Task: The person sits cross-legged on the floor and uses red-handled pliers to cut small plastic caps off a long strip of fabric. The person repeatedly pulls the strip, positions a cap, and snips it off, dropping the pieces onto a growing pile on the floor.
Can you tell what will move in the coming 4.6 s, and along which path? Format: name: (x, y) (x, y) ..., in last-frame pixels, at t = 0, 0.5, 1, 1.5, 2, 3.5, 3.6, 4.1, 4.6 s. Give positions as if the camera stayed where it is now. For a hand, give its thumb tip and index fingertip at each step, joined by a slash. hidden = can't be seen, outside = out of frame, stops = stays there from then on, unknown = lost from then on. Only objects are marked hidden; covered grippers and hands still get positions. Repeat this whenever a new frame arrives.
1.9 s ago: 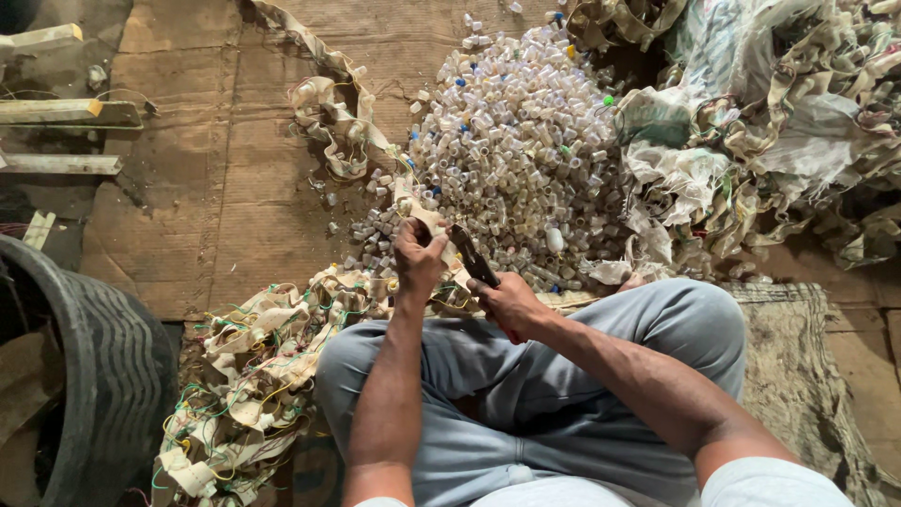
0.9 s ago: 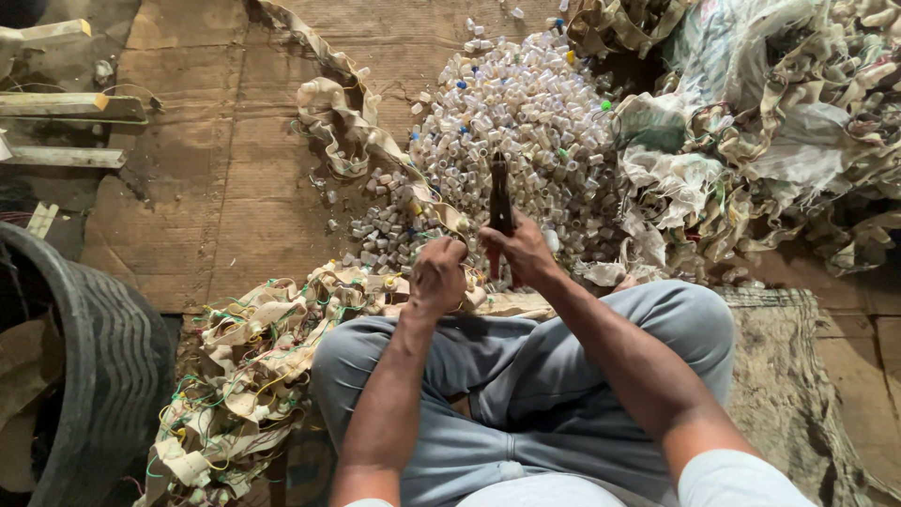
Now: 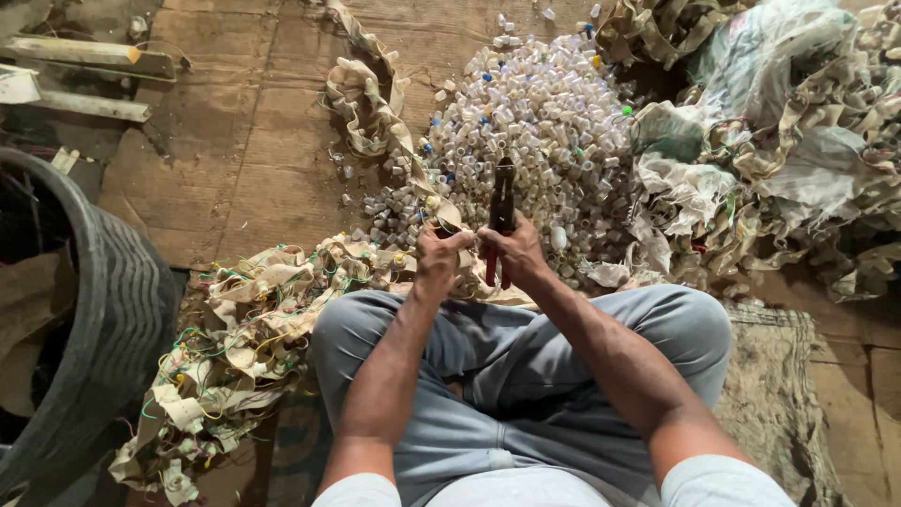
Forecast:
red-handled pliers: (501, 221) (525, 211) (507, 218) (516, 240) (491, 255) (502, 246) (508, 244) (522, 200) (463, 193)
long beige fabric strip with caps and wires: (441, 211) (433, 216) (443, 221) (420, 213) (421, 204) (422, 198) (419, 200) (466, 210) (434, 168)
left hand: (471, 233)/(464, 228) (451, 223)/(455, 221) (482, 243)/(478, 232) (458, 221)/(448, 215) (450, 211)/(439, 202) (450, 212)/(445, 206) (448, 212)/(442, 207) (476, 236)/(472, 237) (483, 241)/(485, 236)
right hand: (482, 230)/(490, 225) (503, 218)/(511, 214) (488, 232)/(496, 223) (505, 238)/(507, 243) (500, 273)/(494, 270) (488, 250)/(496, 259) (493, 245)/(498, 256) (498, 217)/(507, 208) (471, 209)/(464, 183)

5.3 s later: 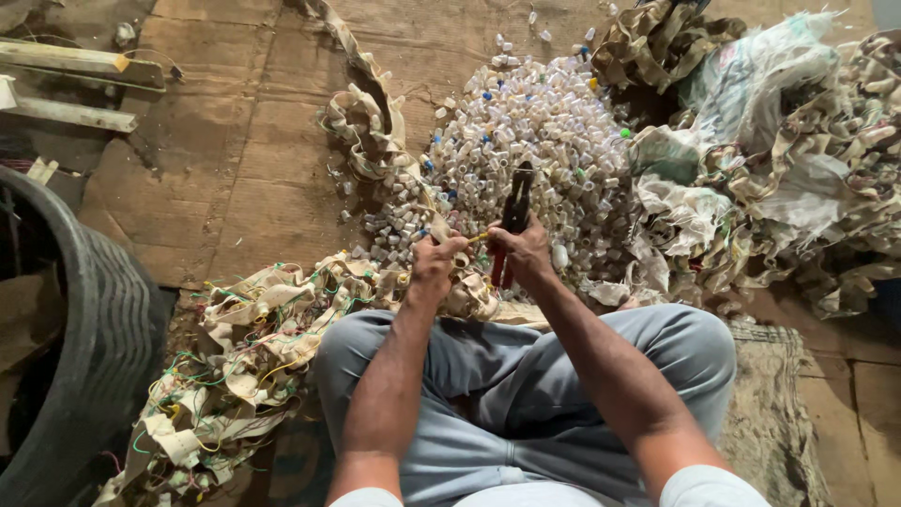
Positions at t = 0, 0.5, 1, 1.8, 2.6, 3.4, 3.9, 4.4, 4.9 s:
red-handled pliers: (514, 221) (519, 256) (533, 251) (485, 270) (485, 271) (488, 269) (494, 268) (506, 247) (433, 193)
long beige fabric strip with caps and wires: (435, 223) (424, 219) (419, 217) (410, 219) (415, 214) (418, 215) (405, 218) (437, 210) (406, 168)
left hand: (463, 241)/(460, 238) (458, 230)/(446, 232) (453, 227)/(437, 227) (440, 221)/(427, 214) (445, 231)/(435, 225) (440, 231)/(440, 224) (446, 227)/(436, 220) (452, 241)/(448, 239) (468, 248)/(461, 245)
right hand: (491, 231)/(500, 221) (508, 256)/(512, 256) (521, 255)/(509, 253) (499, 307)/(490, 300) (500, 310)/(493, 302) (490, 295)/(495, 295) (488, 275)/(487, 295) (501, 263)/(498, 262) (439, 213)/(441, 192)

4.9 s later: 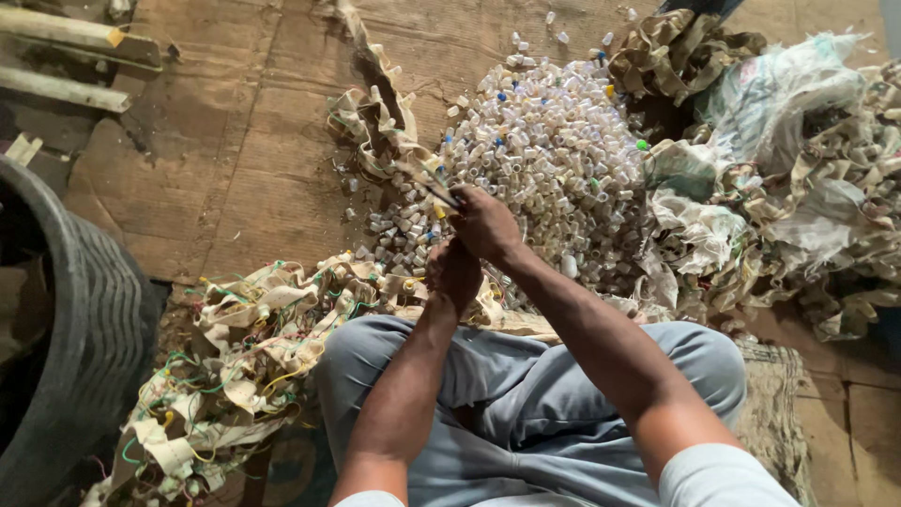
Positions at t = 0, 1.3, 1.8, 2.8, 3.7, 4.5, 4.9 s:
red-handled pliers: (445, 196) (523, 216) (519, 244) (489, 272) (521, 238) (501, 232) (508, 219)
long beige fabric strip with caps and wires: (418, 169) (443, 220) (418, 221) (432, 213) (452, 198) (461, 210) (458, 208)
left hand: (476, 253)/(469, 249) (471, 242)/(467, 233) (456, 232)/(443, 225) (462, 227)/(454, 224) (461, 238)/(457, 230) (473, 228)/(474, 220) (475, 229)/(465, 231)
right hand: (450, 217)/(453, 195) (499, 236)/(510, 229) (509, 253)/(509, 256) (496, 292)/(493, 285) (507, 256)/(513, 253) (480, 240)/(488, 238) (485, 233)/(497, 223)

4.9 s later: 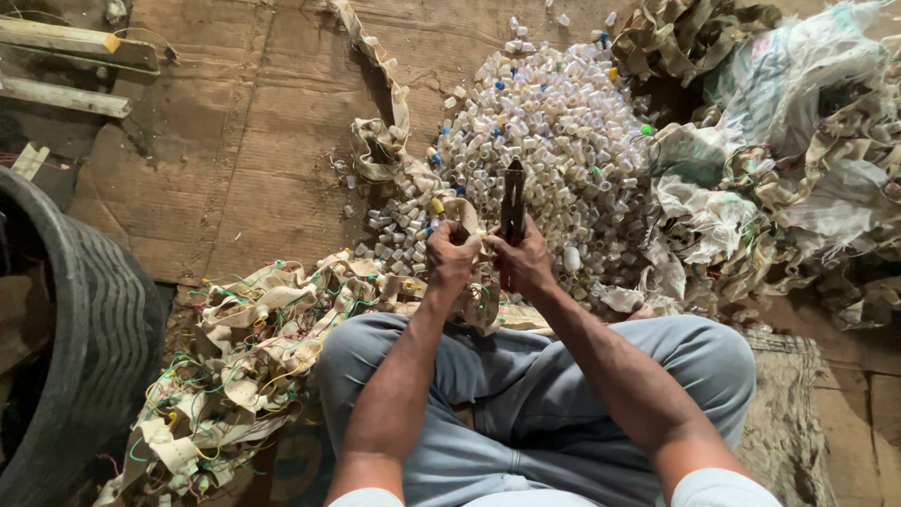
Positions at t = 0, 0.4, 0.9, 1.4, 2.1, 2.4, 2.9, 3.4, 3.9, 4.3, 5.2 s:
red-handled pliers: (512, 223) (521, 214) (520, 216) (519, 261) (498, 273) (498, 273) (497, 271) (500, 271) (535, 254) (531, 257) (544, 199)
long beige fabric strip with caps and wires: (462, 213) (452, 211) (450, 210) (438, 208) (444, 210) (444, 211) (443, 214) (440, 216) (444, 205) (447, 203) (490, 213)
left hand: (479, 234)/(469, 235) (474, 230)/(466, 225) (478, 235)/(464, 225) (462, 226)/(447, 221) (465, 231)/(450, 224) (462, 235)/(449, 227) (463, 239)/(455, 236) (460, 237)/(450, 223) (448, 236)/(442, 218) (449, 236)/(446, 214) (468, 243)/(466, 224)
right hand: (488, 238)/(502, 227) (496, 230)/(509, 220) (499, 229)/(509, 218) (520, 268)/(521, 269) (512, 296)/(496, 285) (511, 294)/(498, 282) (504, 292)/(499, 275) (487, 285)/(499, 300) (526, 261)/(532, 273) (522, 259)/(526, 270) (524, 198)/(534, 197)

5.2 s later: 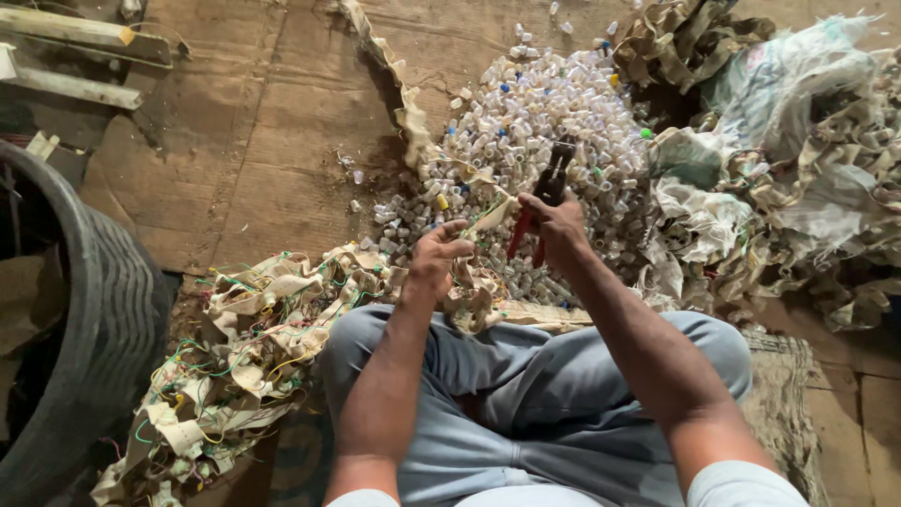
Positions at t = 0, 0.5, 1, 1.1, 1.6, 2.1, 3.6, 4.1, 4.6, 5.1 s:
red-handled pliers: (545, 197) (613, 187) (630, 182) (642, 179) (605, 192) (600, 198) (539, 286) stops
long beige fabric strip with caps and wires: (491, 211) (547, 188) (552, 221) (535, 217) (523, 231) (519, 205) (472, 224) (487, 221) (488, 216) (497, 204)
left hand: (469, 240)/(468, 222) (427, 244)/(425, 213) (434, 264)/(435, 237) (395, 264)/(389, 221) (178, 355)/(164, 360) (185, 374)/(171, 369) (488, 227)/(490, 243) (490, 227)/(495, 229) (492, 221)/(499, 220) (519, 247)/(509, 255)
right hand: (524, 196)/(534, 196) (585, 186)/(597, 182) (603, 179)/(619, 173) (615, 175)/(628, 172) (579, 184)/(582, 191) (573, 188)/(572, 196) (513, 228)/(509, 245) (517, 231)/(512, 224) (520, 226)/(521, 223) (532, 211)/(533, 200)

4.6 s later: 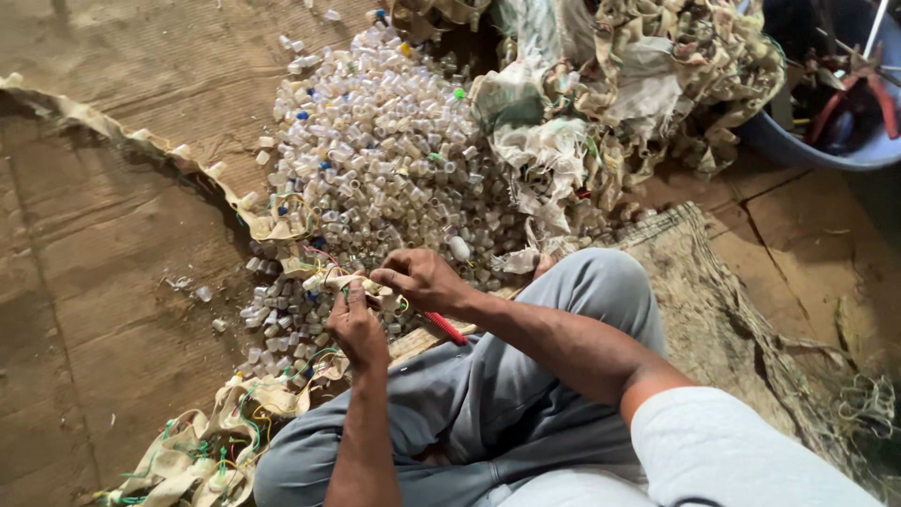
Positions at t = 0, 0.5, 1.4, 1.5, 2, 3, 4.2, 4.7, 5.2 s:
long beige fabric strip with caps and wires: (345, 283) (348, 264) (347, 267) (342, 275) (344, 272) (346, 250) (334, 271) (334, 270) (347, 262)
left hand: (351, 285)/(361, 275) (395, 290)/(392, 301) (352, 280)/(364, 275) (347, 283)/(355, 273) (355, 281)/(356, 267) (392, 292)/(386, 287) (354, 282)/(354, 280) (350, 282)/(352, 279) (402, 301)/(400, 304)
right hand: (377, 278)/(380, 272) (382, 257)/(382, 241) (377, 295)/(360, 275) (370, 318)/(352, 289) (366, 287)/(367, 281) (371, 254)/(371, 254) (364, 282)/(368, 271) (376, 270)/(371, 263) (369, 274)/(369, 244)

